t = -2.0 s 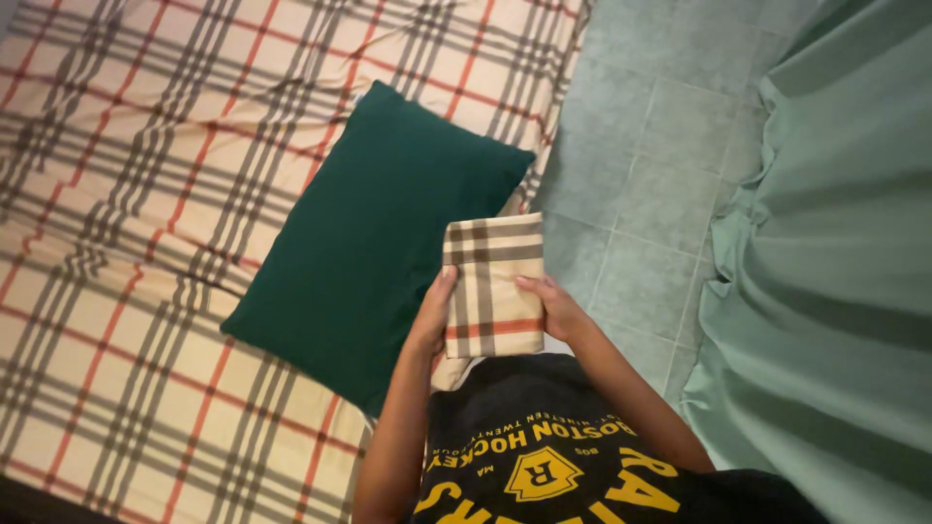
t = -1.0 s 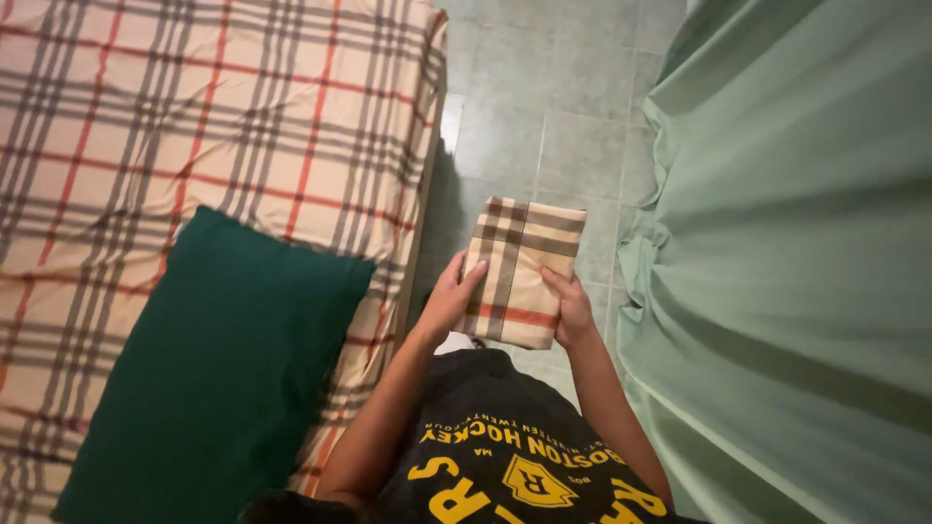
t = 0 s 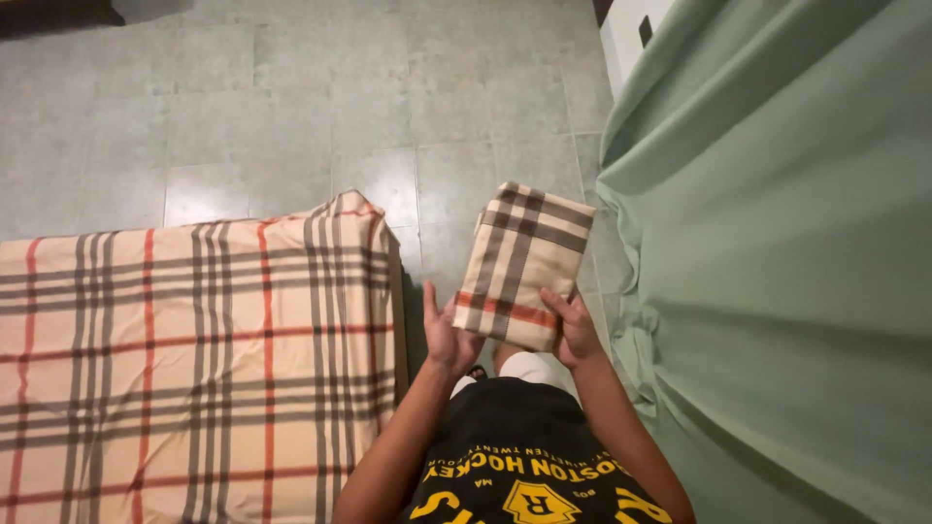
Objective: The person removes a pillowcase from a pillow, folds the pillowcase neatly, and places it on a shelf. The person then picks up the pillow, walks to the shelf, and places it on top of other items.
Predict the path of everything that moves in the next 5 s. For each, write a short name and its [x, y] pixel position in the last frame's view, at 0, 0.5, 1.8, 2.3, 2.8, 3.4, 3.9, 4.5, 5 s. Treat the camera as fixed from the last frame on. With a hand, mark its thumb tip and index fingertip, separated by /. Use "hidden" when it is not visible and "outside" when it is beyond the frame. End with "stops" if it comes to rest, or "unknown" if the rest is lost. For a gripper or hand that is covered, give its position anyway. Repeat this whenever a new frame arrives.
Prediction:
folded beige plaid pillowcase: [523, 268] [477, 104] outside outside outside outside outside outside outside
left hand: [429, 286]/[479, 277] [431, 125]/[453, 119] outside outside outside outside outside outside outside
right hand: [542, 290]/[548, 266] [498, 123]/[502, 109] outside outside outside outside outside outside outside

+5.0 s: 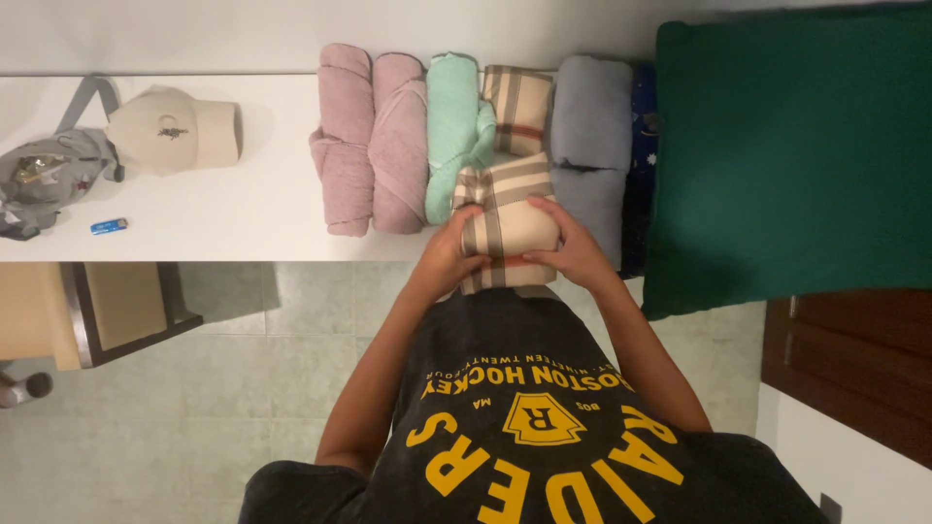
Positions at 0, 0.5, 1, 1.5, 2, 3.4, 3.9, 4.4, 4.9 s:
folded beige plaid pillowcase: [507, 223] [502, 241] [512, 201] [521, 176] [532, 101] [518, 92] [510, 96] [522, 103] [522, 82]
left hand: [491, 261]/[483, 205] [487, 246]/[466, 224] [490, 223]/[480, 204] [517, 228]/[508, 212] [478, 205]/[477, 165] [457, 193]/[451, 164] [387, 178]/[328, 130] [376, 171]/[335, 137] [369, 173]/[334, 138]
right hand: [520, 260]/[531, 196] [526, 237]/[530, 208] [570, 182]/[575, 163] [549, 157]/[530, 159] [545, 80]/[560, 73] [494, 113]/[508, 76] [484, 158]/[507, 124] [512, 130]/[559, 132] [533, 115]/[547, 102]

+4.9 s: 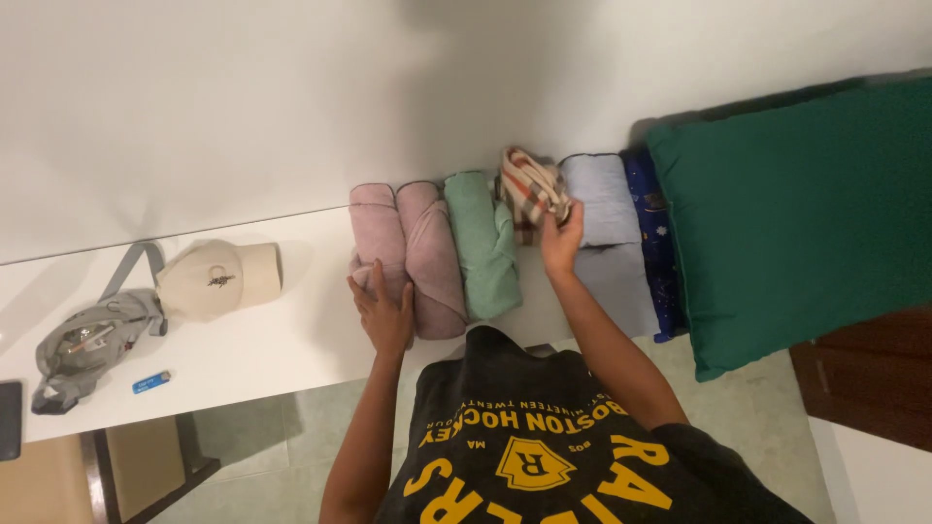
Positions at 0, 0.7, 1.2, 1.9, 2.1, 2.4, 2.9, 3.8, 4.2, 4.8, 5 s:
folded beige plaid pillowcase: [534, 186] [536, 211] [536, 193] [539, 198] [548, 203] [554, 201] [526, 201] [536, 204] stops
left hand: [412, 287]/[377, 262] [411, 286]/[375, 263] [415, 290]/[374, 263] [416, 293]/[373, 265] [422, 288]/[376, 262] [536, 263]/[528, 227] [553, 264]/[541, 228] [506, 314]/[518, 273] [510, 310]/[523, 277] [410, 274]/[356, 250] [413, 297]/[350, 265]
right hand: [549, 211]/[560, 199] [536, 232]/[543, 231] [525, 239]/[529, 225] [524, 223]/[564, 181] [556, 220]/[568, 191] [577, 206]/[577, 178] [501, 220]/[503, 189] [512, 221]/[505, 191] [512, 222]/[517, 199] [524, 251]/[527, 227] [517, 263]/[521, 241]

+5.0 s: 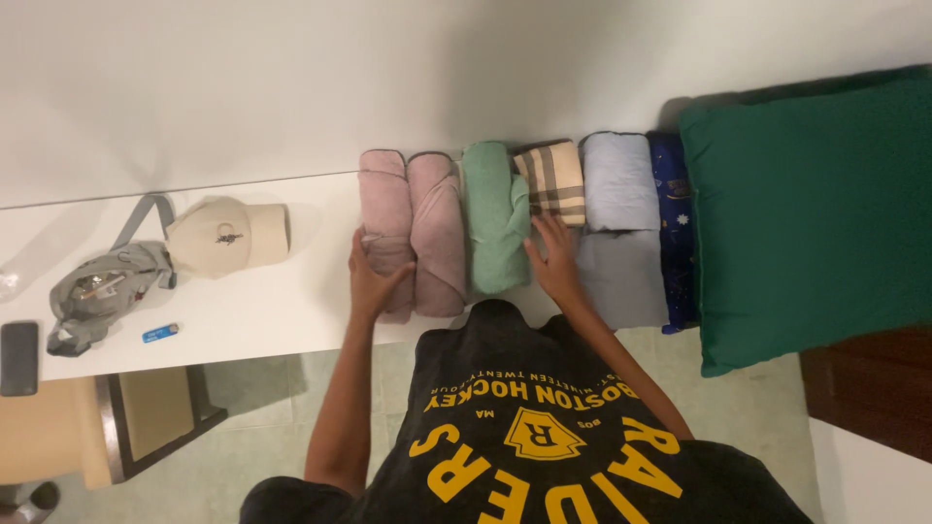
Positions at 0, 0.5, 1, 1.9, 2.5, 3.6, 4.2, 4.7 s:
left hand: [416, 269]/[356, 231] [434, 265]/[364, 229] [490, 315]/[458, 269] [499, 468]/[448, 476] outside outside outside outside
right hand: [526, 242]/[532, 219] [498, 269]/[515, 227] [499, 300]/[503, 253] [493, 473]/[456, 448] outside outside outside outside

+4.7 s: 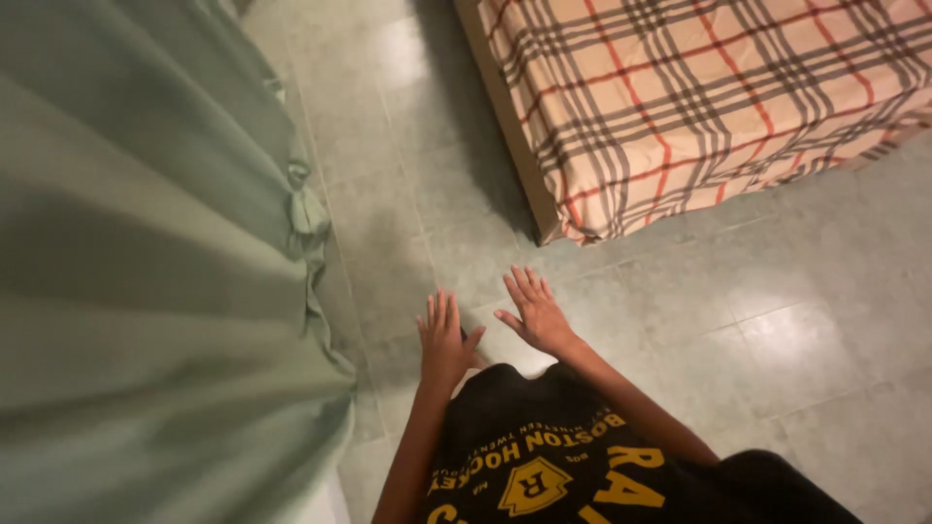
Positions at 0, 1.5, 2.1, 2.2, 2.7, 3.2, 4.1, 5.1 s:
dark green pillow: hidden outside outside outside outside outside outside [524, 21]
left hand: [486, 327]/[452, 296] [384, 56]/[366, 26] outside outside outside outside outside outside
right hand: [495, 316]/[505, 278] [401, 26]/[419, 8] outside outside outside outside outside outside

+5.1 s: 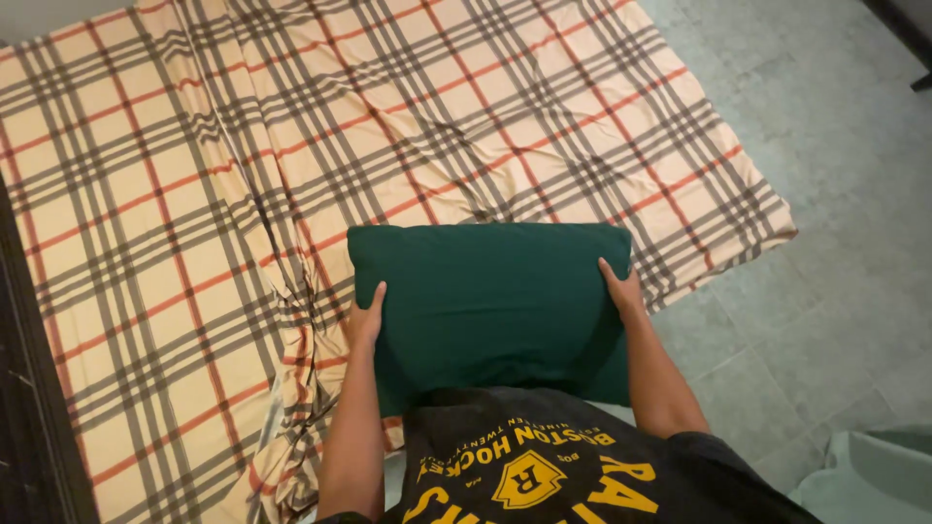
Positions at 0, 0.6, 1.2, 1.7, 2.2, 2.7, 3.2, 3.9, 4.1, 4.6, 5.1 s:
dark green pillow: [492, 313] [477, 257] [473, 288] [474, 285] [467, 283] [473, 296] [476, 315] [479, 332] [475, 335] [471, 315] [460, 307]
left hand: [388, 283]/[363, 299] [303, 309]/[317, 296] [422, 304]/[395, 281] [433, 287]/[411, 264] [384, 279]/[347, 274] [361, 304]/[330, 323] [391, 279]/[363, 271] [396, 276]/[370, 263] [394, 274]/[370, 262] [390, 278]/[366, 264] [372, 326]/[325, 324]
right hand: [599, 261]/[617, 261] [637, 261]/[640, 269] [521, 277]/[522, 256] [534, 259]/[537, 234] [572, 232]/[598, 223] [589, 235]/[598, 229] [516, 244]/[526, 219] [507, 243]/[516, 218] [505, 242]/[513, 218] [515, 237]/[521, 211] [564, 245]/[594, 238]

